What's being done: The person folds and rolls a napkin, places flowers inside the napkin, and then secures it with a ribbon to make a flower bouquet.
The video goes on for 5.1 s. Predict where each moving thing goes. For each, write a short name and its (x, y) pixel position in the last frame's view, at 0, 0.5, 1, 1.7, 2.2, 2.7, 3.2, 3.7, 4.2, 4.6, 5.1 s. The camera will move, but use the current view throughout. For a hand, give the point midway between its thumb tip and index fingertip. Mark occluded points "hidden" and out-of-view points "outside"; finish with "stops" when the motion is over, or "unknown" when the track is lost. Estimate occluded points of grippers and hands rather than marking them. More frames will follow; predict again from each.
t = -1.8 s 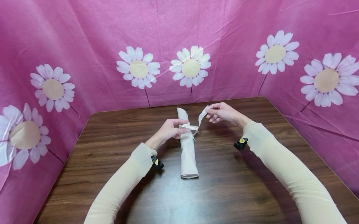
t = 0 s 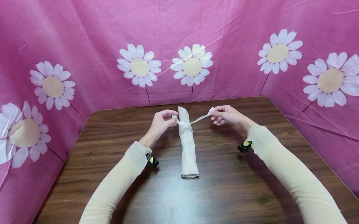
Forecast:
cream fabric ribbon: (187, 123) (188, 127) (188, 131) (187, 132) stops
left hand: (180, 118) (178, 123) (173, 127) (166, 122) (184, 133) (185, 133) (183, 133) (183, 134) stops
right hand: (215, 113) (222, 116) (230, 119) (229, 112) (199, 130) (194, 137) (197, 135) stops

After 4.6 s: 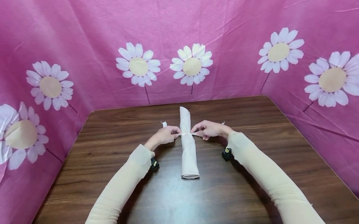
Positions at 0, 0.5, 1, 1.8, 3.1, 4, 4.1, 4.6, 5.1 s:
left hand: (182, 136) (182, 137) (182, 136) (175, 135) (162, 162) (178, 169) (178, 169) (178, 166) (175, 168)
right hand: (196, 135) (197, 135) (197, 135) (203, 132) (216, 151) (204, 150) (204, 150) (202, 152) (205, 151)

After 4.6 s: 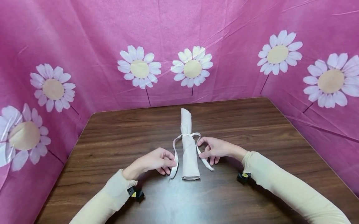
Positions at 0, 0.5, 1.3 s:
right hand: (203, 153) (206, 152) (209, 147)

